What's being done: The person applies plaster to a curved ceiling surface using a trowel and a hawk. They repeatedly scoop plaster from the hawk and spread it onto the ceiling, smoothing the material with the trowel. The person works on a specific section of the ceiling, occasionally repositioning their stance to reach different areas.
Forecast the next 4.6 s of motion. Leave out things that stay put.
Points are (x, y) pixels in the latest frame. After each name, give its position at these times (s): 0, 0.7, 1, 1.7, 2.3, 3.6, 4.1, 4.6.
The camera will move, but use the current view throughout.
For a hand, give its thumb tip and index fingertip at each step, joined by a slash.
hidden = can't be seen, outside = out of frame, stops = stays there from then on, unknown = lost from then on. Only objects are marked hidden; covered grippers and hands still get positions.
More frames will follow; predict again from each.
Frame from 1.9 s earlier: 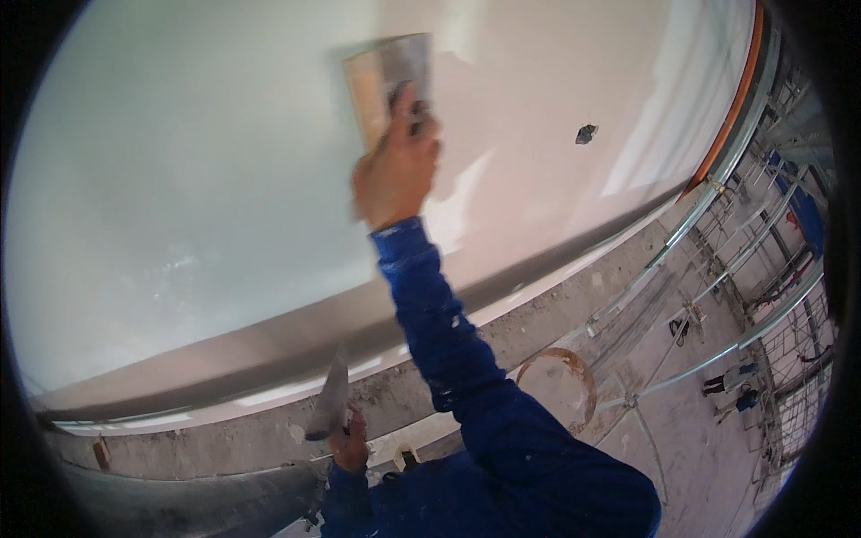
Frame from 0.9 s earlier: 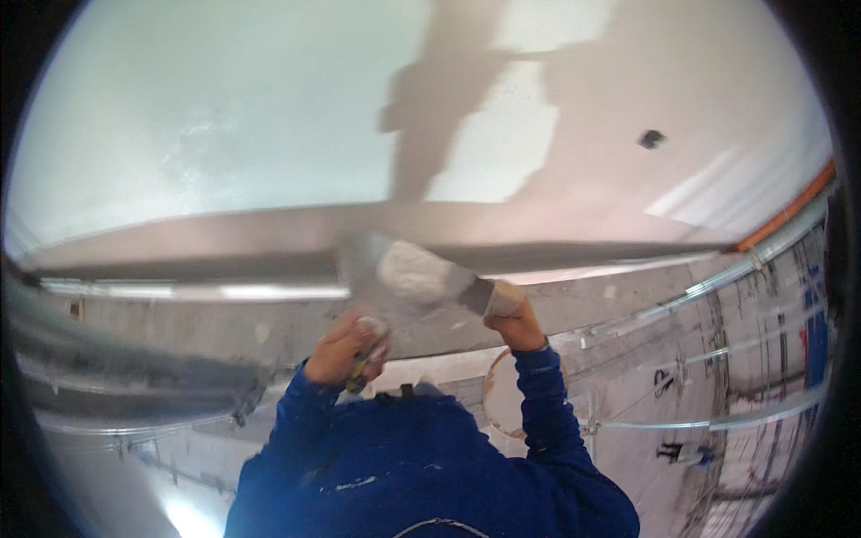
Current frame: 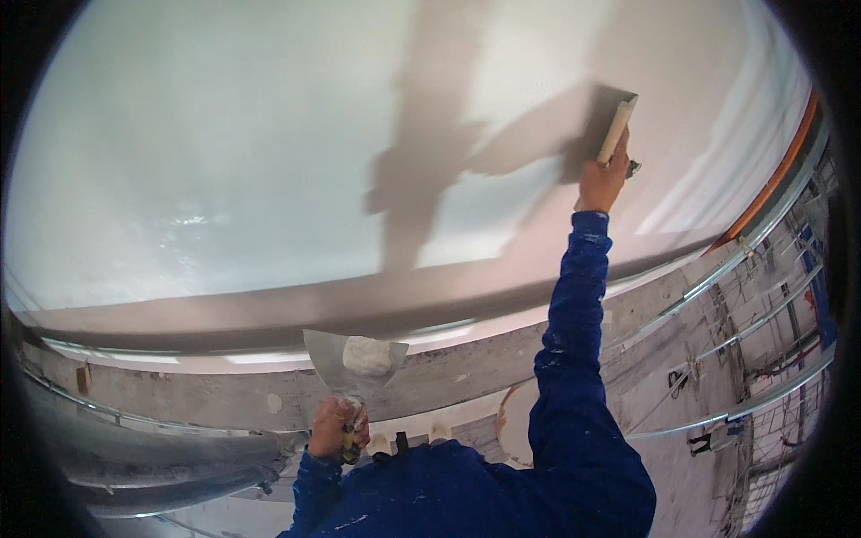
rectangular skimming trowel with wooden grip: (616, 132) (360, 236) (462, 302) (507, 323) (646, 131) (451, 320) (539, 298) (622, 193)
wide metal putty knife with yellow-black handle: (352, 370) (307, 382) (326, 379) (333, 364) (337, 371) (325, 383) (329, 373) (337, 375)
left hand: (342, 401)/(356, 409) (296, 416)/(313, 418) (313, 418)/(328, 421) (322, 395)/(339, 388) (328, 404)/(344, 408) (317, 426)/(336, 414) (320, 412)/(334, 389) (333, 413)/(350, 401)
right hand: (591, 160)/(625, 127) (379, 281)/(376, 229) (456, 353)/(457, 312) (518, 347)/(522, 330) (618, 153)/(647, 126) (427, 386)/(424, 343) (538, 332)/(546, 311) (600, 219)/(626, 193)

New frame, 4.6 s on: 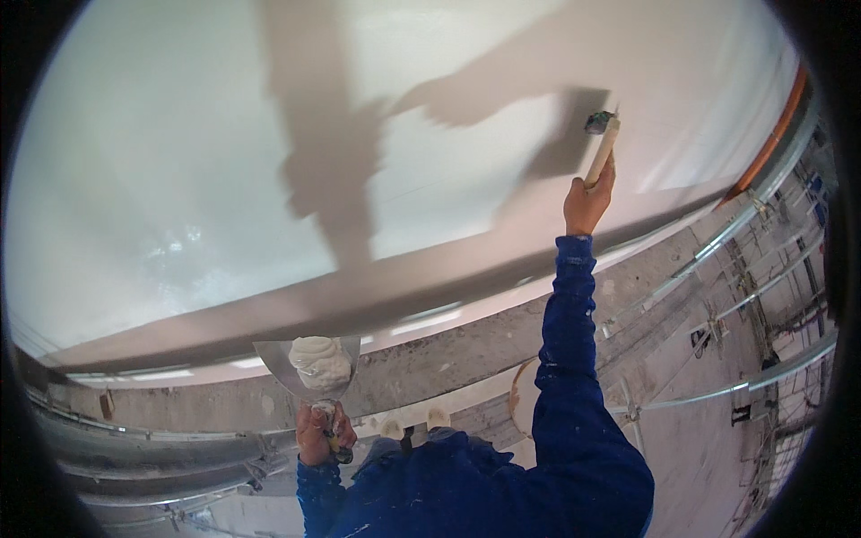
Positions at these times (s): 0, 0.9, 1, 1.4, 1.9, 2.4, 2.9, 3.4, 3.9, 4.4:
rectangular skimming trowel with wooden grip: (603, 149) (345, 188) (301, 222) (435, 272) (440, 335) (532, 258) (613, 215) (571, 164) (522, 142) (359, 189)
wide metal putty knife with yellow-black handle: (312, 370) (282, 373) (275, 375) (306, 362) (341, 339) (320, 344) (276, 379) (297, 373) (270, 382) (270, 390)
left hand: (309, 407)/(329, 394) (279, 412)/(294, 393) (272, 413)/(287, 394) (299, 407)/(319, 396) (345, 385)/(352, 375) (325, 393)/(330, 371) (291, 418)/(290, 394) (310, 413)/(312, 389) (279, 423)/(289, 398) (274, 433)/(288, 418)
right hand: (581, 181)/(608, 149) (345, 242)/(353, 193) (317, 267)/(316, 218) (431, 326)/(428, 288) (453, 363)/(448, 335) (543, 287)/(543, 273) (606, 230)/(611, 226) (549, 200)/(573, 174) (502, 175)/(535, 139) (348, 231)/(365, 184)

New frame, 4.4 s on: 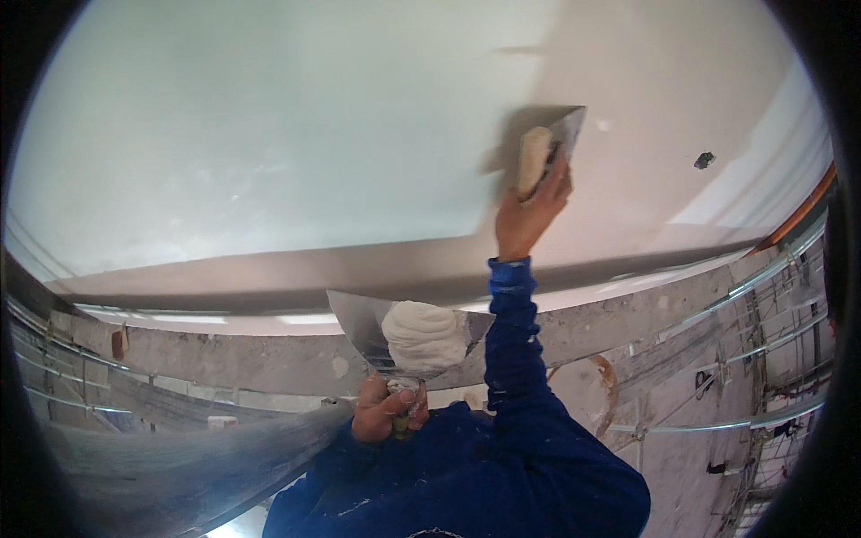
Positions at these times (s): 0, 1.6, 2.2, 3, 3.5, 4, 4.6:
rectangular skimming trowel with wooden grip: (550, 155) (625, 277) (700, 159) (496, 106) (585, 284) (580, 314) (625, 324)
wide metal putty knife with yellow-black handle: (408, 339) (493, 310) (467, 313) (396, 344) (421, 345) (507, 301) (619, 289)
left hand: (407, 391)/(418, 374) (501, 358)/(496, 325) (472, 363)/(470, 334) (396, 397)/(410, 368) (416, 394)/(422, 393) (505, 366)/(513, 359) (594, 306)/(625, 275)
right hand: (520, 190)/(565, 153) (623, 297)/(628, 283) (681, 181)/(709, 160) (461, 167)/(521, 108) (568, 334)/(575, 286) (600, 335)/(593, 313) (644, 331)/(625, 324)

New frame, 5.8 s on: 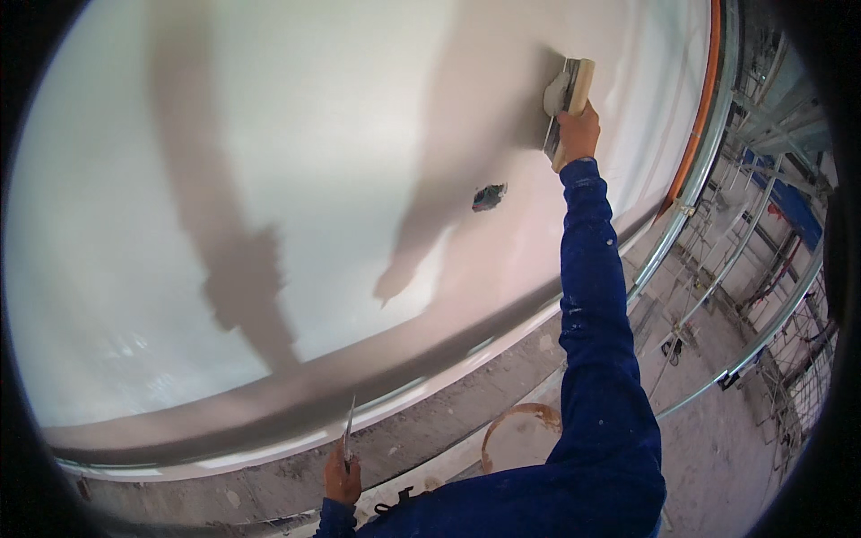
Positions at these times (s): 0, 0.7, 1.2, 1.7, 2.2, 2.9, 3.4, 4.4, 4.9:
rectangular skimming trowel with wooden grip: (570, 108) (381, 68) (129, 214) (351, 340) (460, 316) (565, 90) (314, 27) (358, 390) (520, 296)
wide metal putty knife with yellow-black handle: (348, 433) (294, 451) (218, 452) (252, 434) (280, 409) (303, 429) (256, 456) (288, 439) (323, 408)
left hand: (354, 460)/(345, 447) (301, 484)/(299, 477) (243, 486)/(242, 470) (252, 484)/(270, 458) (276, 454)/(295, 435) (299, 467)/(316, 459) (248, 493)/(272, 485) (290, 485)/(300, 471) (324, 449)/(337, 433)
right hand: (562, 114)/(575, 97) (355, 100)/(400, 45) (124, 253)/(131, 196) (372, 404)/(347, 355) (470, 351)/(471, 334) (553, 101)/(568, 72) (299, 92)/(332, 19) (365, 425)/(345, 404) (526, 324)/(531, 308)

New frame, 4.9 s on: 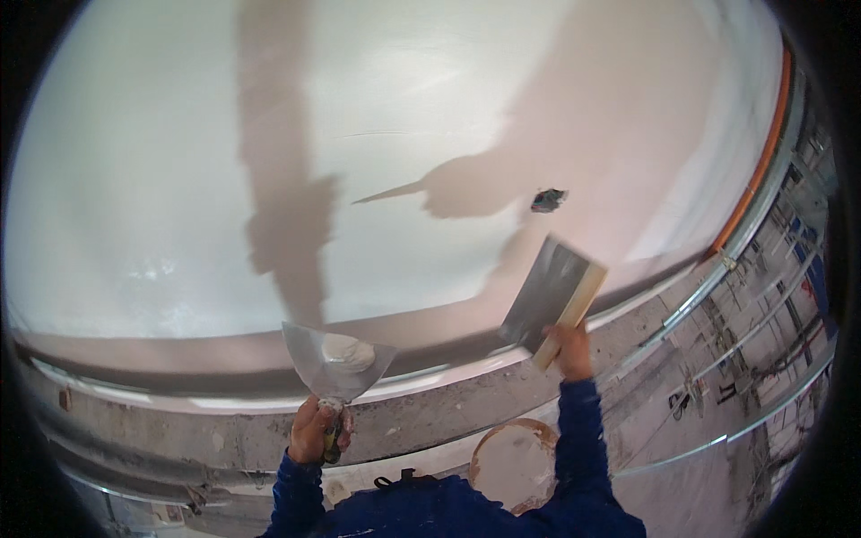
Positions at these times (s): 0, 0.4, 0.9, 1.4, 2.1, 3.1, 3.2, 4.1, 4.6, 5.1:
rectangular skimming trowel with wooden grip: (553, 300) (633, 139) (515, 100) (221, 149) (339, 357) (624, 128) (608, 116) (159, 208) (326, 393) (537, 310)
wide metal putty knife with yellow-black handle: (336, 366) (309, 369) (252, 383) (214, 407) (244, 389) (297, 385) (288, 388) (201, 413) (251, 401) (304, 386)
left hand: (327, 407)/(343, 394) (304, 408)/(316, 394) (241, 420)/(259, 411) (206, 444)/(226, 434) (236, 439)/(256, 424) (291, 426)/(306, 412) (281, 429)/(297, 418) (198, 453)/(214, 441) (245, 451)/(258, 443) (296, 427)/(311, 410)
right hand: (553, 329)/(560, 315) (627, 155)/(644, 126) (496, 145)/(531, 92) (225, 203)/(227, 128) (322, 389)/(306, 370) (613, 138)/(631, 115) (594, 127)/(617, 103) (182, 258)/(190, 201) (322, 414)/(298, 385) (535, 338)/(548, 319)

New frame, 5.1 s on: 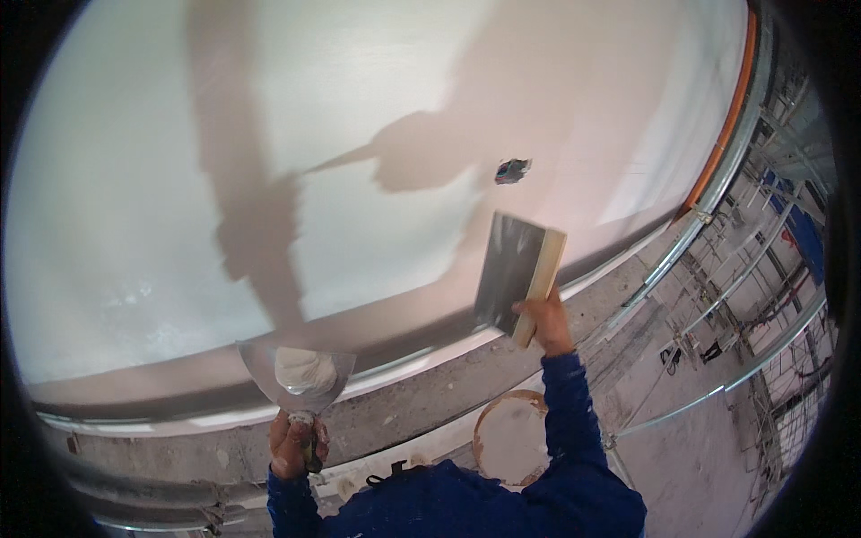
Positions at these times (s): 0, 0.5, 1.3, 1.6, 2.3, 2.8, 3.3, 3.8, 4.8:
rectangular skimming trowel with wooden grip: (519, 277) (583, 100) (145, 149) (225, 250) (481, 310) (587, 111) (401, 92) (153, 273) (367, 415)
wide metal putty knife with yellow-black handle: (297, 379) (285, 388) (200, 416) (209, 409) (236, 402) (247, 393) (207, 411) (184, 430) (337, 377)
left hand: (295, 423)/(308, 404) (287, 431)/(300, 415) (205, 457)/(221, 444) (214, 460)/(225, 442) (237, 448)/(252, 426) (248, 436)/(262, 416) (205, 452)/(222, 436) (186, 468)/(203, 451) (315, 402)/(316, 372)
right hand: (520, 304)/(531, 285) (571, 113)/(591, 83) (180, 205)/(169, 130) (255, 330)/(248, 283) (478, 350)/(484, 326) (573, 131)/(593, 102) (379, 158)/(415, 88) (177, 329)/(167, 256) (395, 429)/(374, 415)

